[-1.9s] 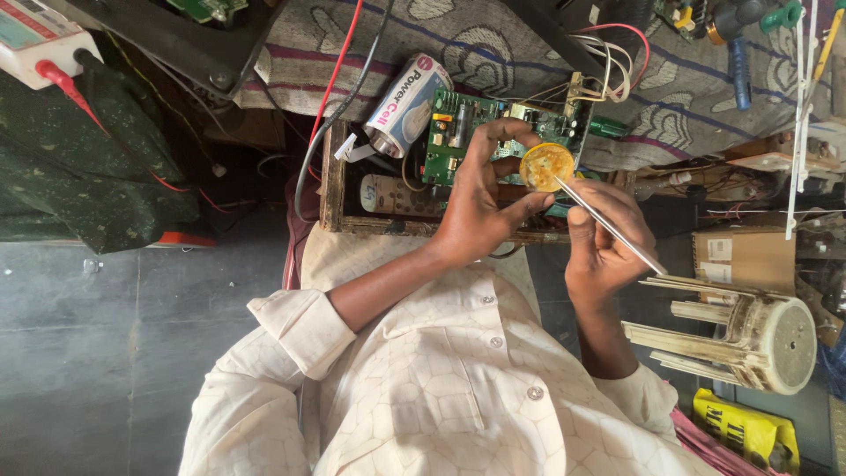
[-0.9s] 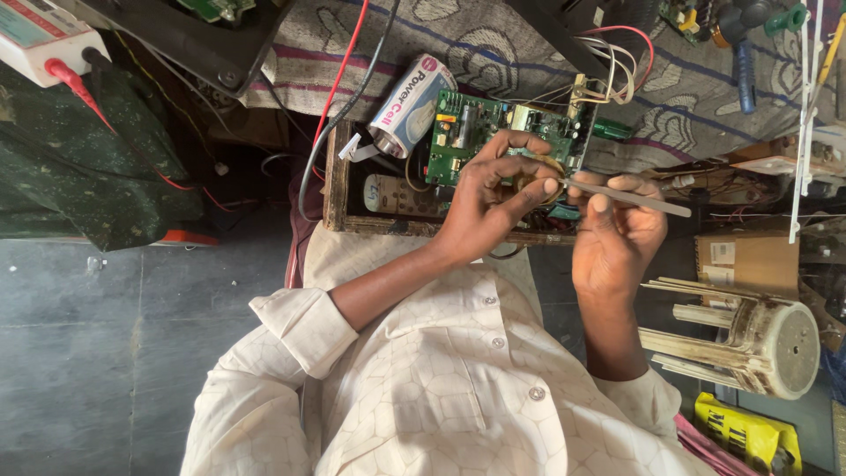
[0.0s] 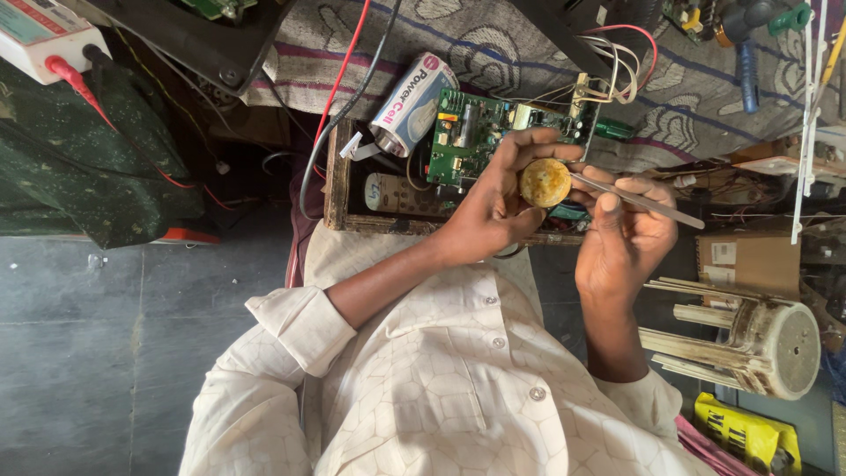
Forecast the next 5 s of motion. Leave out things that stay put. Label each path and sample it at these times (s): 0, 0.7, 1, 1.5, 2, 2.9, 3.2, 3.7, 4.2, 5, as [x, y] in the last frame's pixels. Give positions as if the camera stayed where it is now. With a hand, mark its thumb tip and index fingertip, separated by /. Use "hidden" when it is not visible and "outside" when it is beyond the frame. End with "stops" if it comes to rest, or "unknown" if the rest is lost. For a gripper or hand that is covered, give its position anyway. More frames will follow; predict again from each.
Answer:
metal tweezers: [636, 200] [625, 222] [620, 225] [616, 228] [607, 230] [598, 231] stops
right hand: [606, 200]/[625, 182] [590, 209]/[621, 201] [586, 210]/[615, 201] [584, 213]/[605, 206] [575, 210]/[594, 205] [562, 210]/[581, 203] stops

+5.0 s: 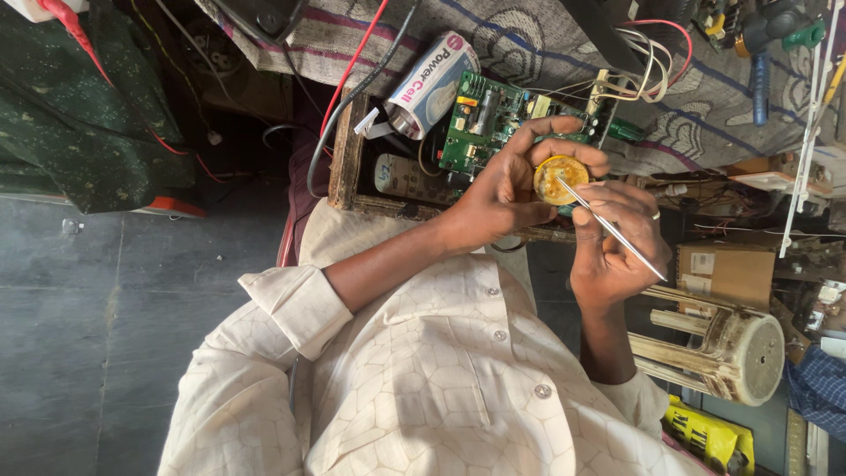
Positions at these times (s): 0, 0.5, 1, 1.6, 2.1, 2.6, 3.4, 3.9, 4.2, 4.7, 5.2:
metal tweezers: [612, 229] [612, 229] [612, 227] [608, 227] [606, 227] [606, 225] [609, 226] [623, 223] [637, 212] [639, 204] [638, 200]
left hand: [552, 216]/[576, 118] [553, 218]/[576, 119] [554, 217]/[578, 117] [554, 216]/[576, 119] [552, 217]/[576, 118] [553, 216]/[575, 117] [553, 217]/[578, 118] [554, 212]/[567, 147] [553, 215]/[578, 164] stops
right hand: [575, 207]/[595, 203] [575, 208]/[596, 207] [575, 205]/[594, 203] [572, 205]/[594, 204] [571, 206]/[594, 203] [571, 203]/[592, 201] [574, 205]/[594, 204] [587, 208]/[612, 201] [602, 206]/[631, 196] [610, 202]/[638, 187] [615, 200]/[638, 183]

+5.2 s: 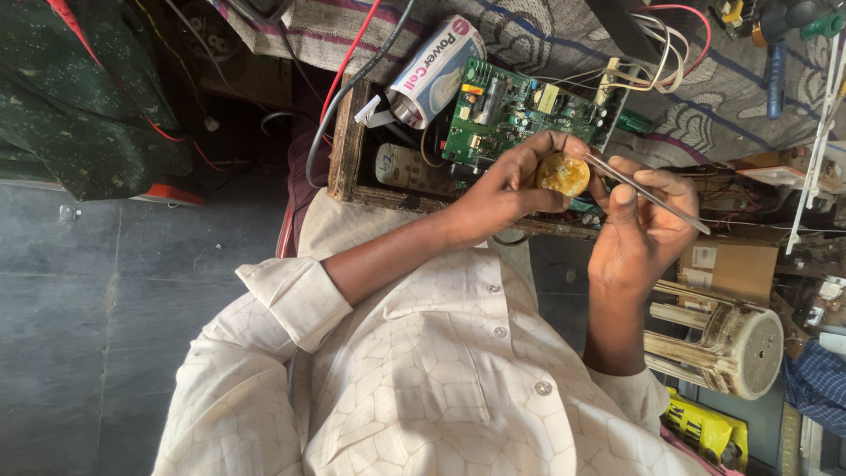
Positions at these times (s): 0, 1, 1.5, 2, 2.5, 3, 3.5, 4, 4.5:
metal tweezers: [646, 194] [627, 213] stops
left hand: [559, 205]/[583, 156] [564, 209]/[589, 142] stops
right hand: [623, 194]/[646, 177] [591, 199]/[610, 195] [589, 196]/[606, 193] [593, 198]/[612, 195] [594, 201]/[613, 195] [590, 201]/[610, 197] stops

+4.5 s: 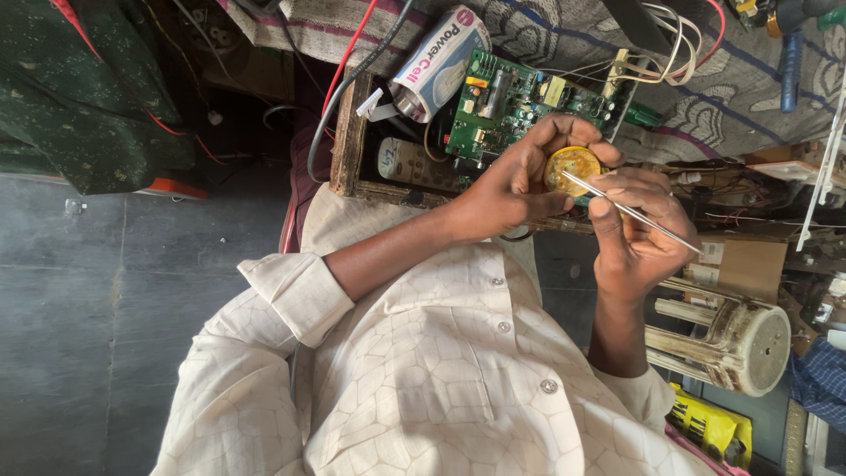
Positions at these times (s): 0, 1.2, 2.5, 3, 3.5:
small round yellow flux tin: [572, 172] [564, 171] [677, 123] [672, 117] [672, 117]
metal tweezers: [632, 212] [658, 213] [684, 168] [696, 188] [587, 207]
left hand: [571, 206]/[596, 137] [552, 211]/[582, 137] [548, 222]/[572, 158] [548, 219]/[561, 158] [521, 199]/[518, 202]
right hand: [596, 198]/[613, 191] [653, 209]/[659, 190] [686, 141]/[698, 129] [693, 157]/[701, 145] [584, 195]/[589, 176]

